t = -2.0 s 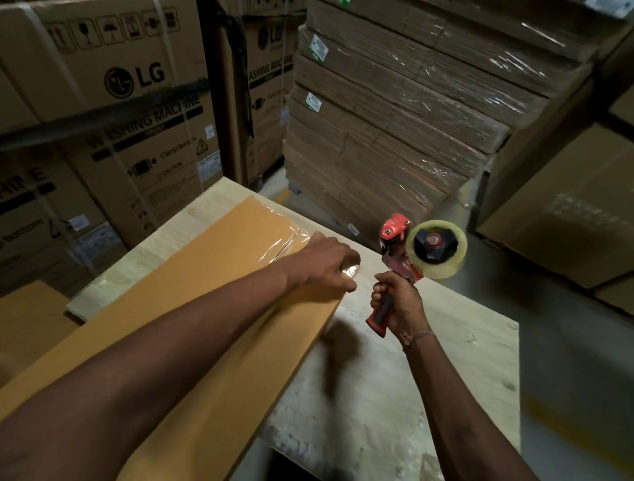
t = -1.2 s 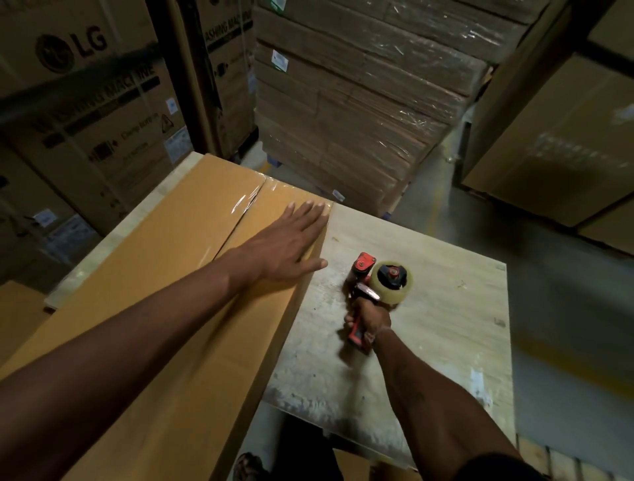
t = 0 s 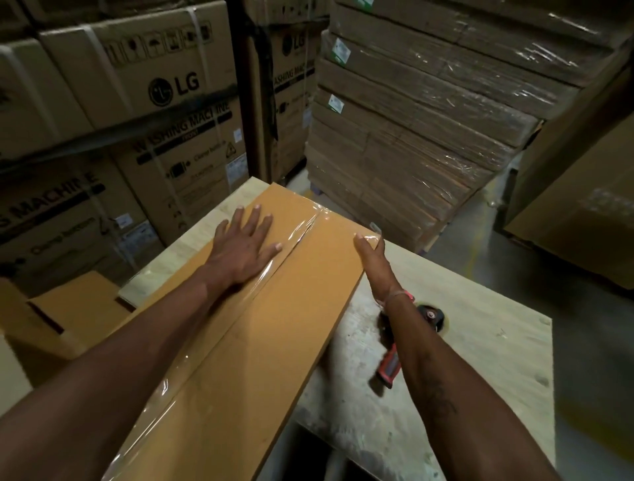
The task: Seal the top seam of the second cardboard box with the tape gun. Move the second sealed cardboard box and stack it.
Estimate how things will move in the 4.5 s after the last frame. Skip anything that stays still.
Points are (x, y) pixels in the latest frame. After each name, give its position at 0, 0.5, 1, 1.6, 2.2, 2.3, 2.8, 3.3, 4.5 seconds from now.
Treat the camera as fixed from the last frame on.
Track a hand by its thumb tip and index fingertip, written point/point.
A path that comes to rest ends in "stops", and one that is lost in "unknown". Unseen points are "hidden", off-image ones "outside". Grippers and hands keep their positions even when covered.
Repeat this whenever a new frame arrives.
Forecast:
orange-brown cardboard box: (228, 337) (226, 334) (229, 338) (261, 460) outside outside outside outside outside
left hand: (279, 242)/(268, 212) (241, 254)/(235, 213) (204, 299)/(205, 249) (214, 413)/(226, 314) outside outside outside outside outside
right hand: (354, 232)/(371, 235) (304, 303)/(350, 282) (272, 325)/(328, 320) (325, 456)/(405, 426) unknown

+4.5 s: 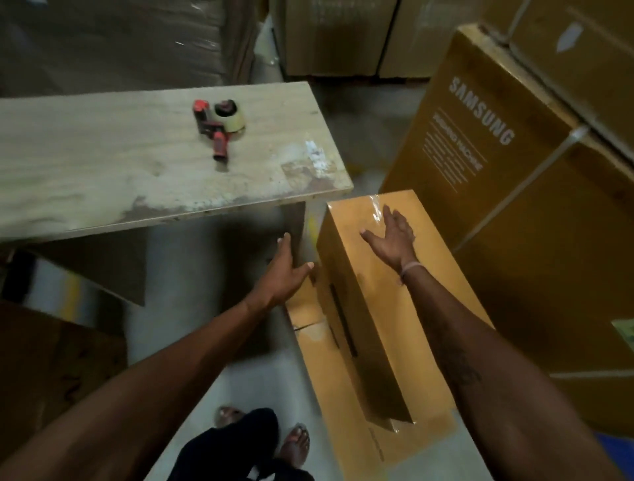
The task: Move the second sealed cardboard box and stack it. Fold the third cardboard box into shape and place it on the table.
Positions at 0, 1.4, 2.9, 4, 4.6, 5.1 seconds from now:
orange-brown cardboard box: outside outside outside (68, 167) (74, 157) (60, 154)
left hand: (313, 263)/(284, 232) outside outside outside outside outside
right hand: (362, 229)/(386, 206) outside outside (4, 58)/(24, 27) outside/(21, 36) (7, 105)/(17, 64)

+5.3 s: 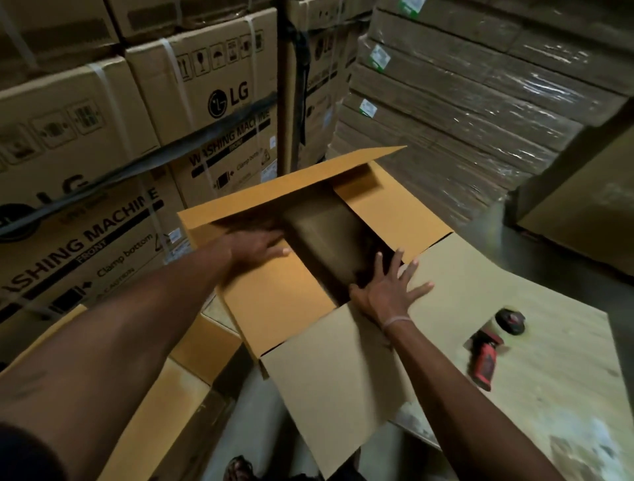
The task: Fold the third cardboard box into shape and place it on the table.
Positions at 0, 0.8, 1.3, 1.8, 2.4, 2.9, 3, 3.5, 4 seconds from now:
orange-brown cardboard box: (327, 273) (353, 274) (355, 275) (363, 275) (365, 276) (364, 283) (362, 286) (348, 275) (350, 270)
left hand: (291, 248)/(283, 228) (315, 243)/(318, 201) (327, 237)/(343, 200) (347, 244)/(341, 219) (338, 260)/(309, 220) (347, 273)/(320, 239) (345, 278)/(316, 243) (351, 280)/(354, 248) (373, 265)/(373, 240)
right hand: (352, 287)/(380, 253) (407, 284)/(405, 245) (403, 271)/(408, 238) (411, 262)/(421, 237) (454, 213)/(479, 186) (375, 265)/(394, 238) (370, 273)/(388, 239) (360, 269)/(367, 226) (378, 253)/(389, 212)

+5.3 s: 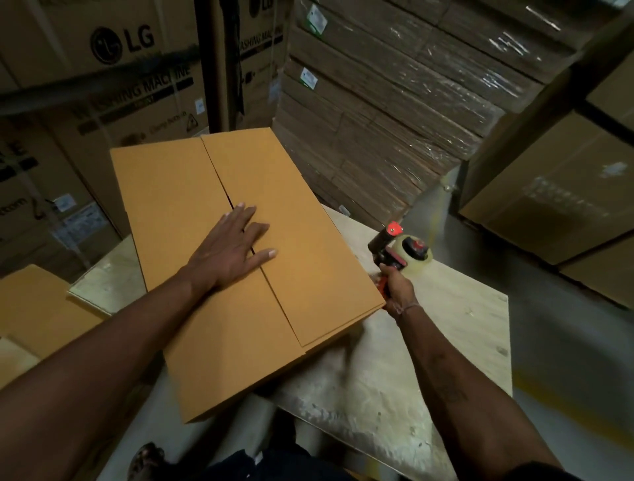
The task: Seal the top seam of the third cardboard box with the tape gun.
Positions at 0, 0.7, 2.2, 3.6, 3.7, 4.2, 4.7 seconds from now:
red and black tape gun with tape roll: (396, 256) (230, 103) (164, 92) (176, 118) (179, 121) (189, 132) (175, 109)
orange-brown cardboard box: (248, 253) (252, 234) stops
left hand: (272, 250)/(264, 223) (240, 181)/(247, 171) (193, 142)/(191, 142) (201, 147)/(199, 154) (205, 144)/(201, 156) (201, 131)/(199, 145) (185, 111)/(179, 136)
right hand: (377, 271)/(377, 274) (257, 163)/(260, 171) (225, 174)/(227, 163) (229, 185)/(240, 182) (232, 187)/(242, 184) (233, 195)/(241, 192) (223, 178)/(233, 180)

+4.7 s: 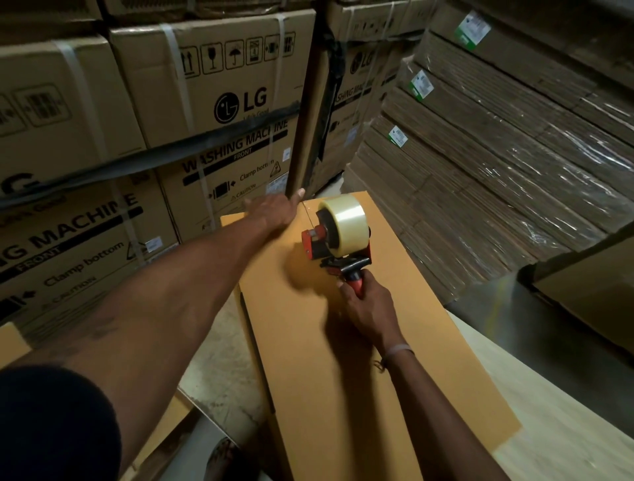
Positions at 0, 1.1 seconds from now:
red and black tape gun with tape roll: (340, 242) (355, 272)
left hand: (302, 190)/(285, 209) (324, 257)/(335, 240)
right hand: (341, 281)/(348, 280) (356, 313)/(364, 308)

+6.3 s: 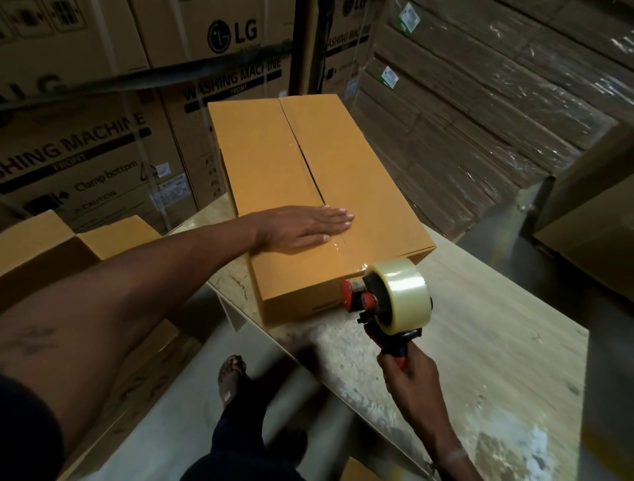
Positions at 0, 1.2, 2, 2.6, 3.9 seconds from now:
red and black tape gun with tape roll: (386, 308) (374, 311) (364, 306) (416, 320) (406, 189)
left hand: (334, 235)/(349, 216) (367, 264)/(386, 249) (367, 260)/(386, 247) (371, 271)/(386, 240) (337, 231)/(314, 186)
right hand: (383, 361)/(392, 369) (355, 332)/(361, 351) (374, 338)/(380, 349) (390, 342)/(394, 364) (388, 221)/(397, 205)

